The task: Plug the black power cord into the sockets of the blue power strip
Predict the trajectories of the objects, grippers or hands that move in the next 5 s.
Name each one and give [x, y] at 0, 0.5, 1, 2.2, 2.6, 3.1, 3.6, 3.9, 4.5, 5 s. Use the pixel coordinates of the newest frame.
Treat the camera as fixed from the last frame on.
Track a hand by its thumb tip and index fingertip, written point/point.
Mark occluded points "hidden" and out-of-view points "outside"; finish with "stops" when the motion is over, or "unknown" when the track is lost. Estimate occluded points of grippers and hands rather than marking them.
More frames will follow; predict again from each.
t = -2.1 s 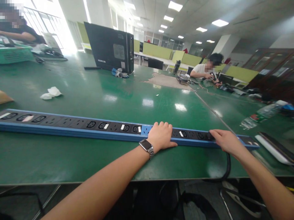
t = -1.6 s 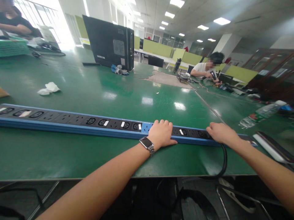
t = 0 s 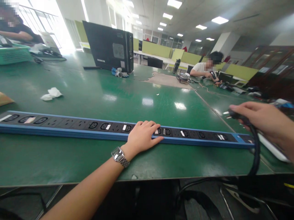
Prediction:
black power cord with plug: [256, 138] [192, 151] [187, 152] [135, 148] [141, 149] [149, 153] [148, 153] [119, 138] [107, 150] [101, 151]
left hand: [163, 138]/[160, 127] [164, 138]/[158, 126] [165, 140]/[164, 126] [150, 125]/[149, 118] [150, 132]/[150, 125] [148, 139]/[152, 122] [146, 133]/[151, 127] [127, 117]/[124, 107] [110, 130]/[115, 121] [105, 131]/[112, 122]
right hand: [227, 109]/[228, 117] [176, 126]/[181, 133] [176, 120]/[180, 127] [180, 122]/[181, 128] stops

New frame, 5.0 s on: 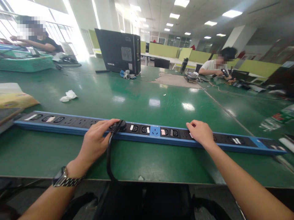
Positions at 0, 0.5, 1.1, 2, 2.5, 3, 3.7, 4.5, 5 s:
black power cord with plug: [109, 149] [113, 150] [113, 151] [150, 149] [154, 152] [155, 153] [196, 154] [201, 153] [194, 157]
left hand: [113, 130]/[119, 122] [118, 130]/[123, 124] [122, 134]/[123, 123] [149, 129]/[155, 123] [152, 134]/[156, 126] [152, 130]/[158, 123] [179, 141]/[176, 122] [175, 143]/[169, 127] [176, 143]/[168, 128]
right hand: [188, 123]/[189, 129] [188, 123]/[189, 129] [188, 123]/[189, 129] [188, 123]/[188, 129] [188, 123]/[188, 129] [188, 122]/[189, 128] [187, 129]/[188, 131] [183, 128]/[187, 132] [183, 130]/[186, 131]

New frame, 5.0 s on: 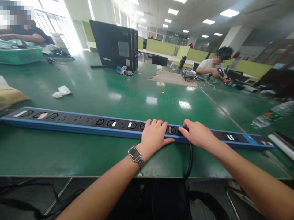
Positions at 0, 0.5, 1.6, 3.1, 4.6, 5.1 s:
black power cord with plug: [191, 153] [201, 142] [240, 156] [201, 149] [191, 149] [192, 151]
left hand: [174, 139]/[166, 126] [177, 141]/[166, 128] [177, 140]/[166, 128] [176, 141]/[167, 128] [181, 139]/[178, 125] [186, 133]/[190, 129]
right hand: [181, 127]/[184, 128] [190, 112]/[191, 115] [216, 130]/[217, 133] [183, 122]/[186, 127] [182, 121]/[185, 128] [188, 121]/[191, 128]

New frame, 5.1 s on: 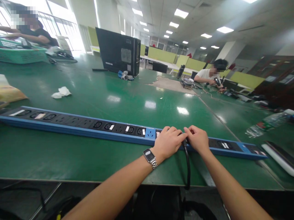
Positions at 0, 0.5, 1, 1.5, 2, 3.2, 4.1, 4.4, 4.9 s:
black power cord with plug: [187, 159] [163, 140] [149, 153] [146, 153] [149, 156] [101, 146] [107, 152] [108, 151] [106, 142]
left hand: [182, 140]/[186, 136] [171, 115]/[170, 105] [151, 133]/[154, 126] [151, 133]/[153, 126] [149, 137]/[156, 129] [117, 124]/[117, 115] [120, 134]/[122, 124] [120, 132]/[121, 124] [122, 124]/[119, 114]

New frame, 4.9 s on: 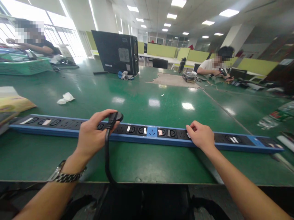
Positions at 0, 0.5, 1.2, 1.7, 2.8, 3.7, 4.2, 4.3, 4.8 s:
black power cord with plug: [107, 144] [149, 151] [151, 152] [106, 143] [109, 151] [153, 151] [146, 149] stops
left hand: [121, 125]/[119, 115] [153, 133]/[153, 126] [150, 135]/[156, 129] [119, 124]/[119, 114] [119, 133]/[122, 124] [150, 131]/[154, 125] [148, 129]/[152, 123] [148, 130]/[152, 123] [152, 130]/[152, 124]

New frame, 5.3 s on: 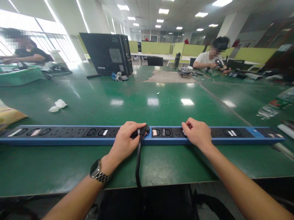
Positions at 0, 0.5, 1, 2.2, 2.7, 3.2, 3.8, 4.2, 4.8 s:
black power cord with plug: [139, 153] [144, 155] [177, 152] [209, 143] [251, 151] [240, 158] [178, 162] [94, 159] [103, 156]
left hand: [144, 133]/[146, 126] [142, 137]/[147, 128] [167, 132]/[169, 116] [167, 141]/[162, 128] [167, 140]/[163, 128] [167, 140]/[163, 129] [168, 143]/[169, 125] [100, 135]/[98, 125] [107, 137]/[113, 128]
right hand: [184, 123]/[186, 128] [184, 123]/[186, 129] [170, 124]/[171, 124] [189, 112]/[189, 111] [221, 127]/[219, 127] [216, 131]/[215, 128] [166, 138]/[164, 121] [182, 128]/[184, 124] [187, 129]/[185, 127]

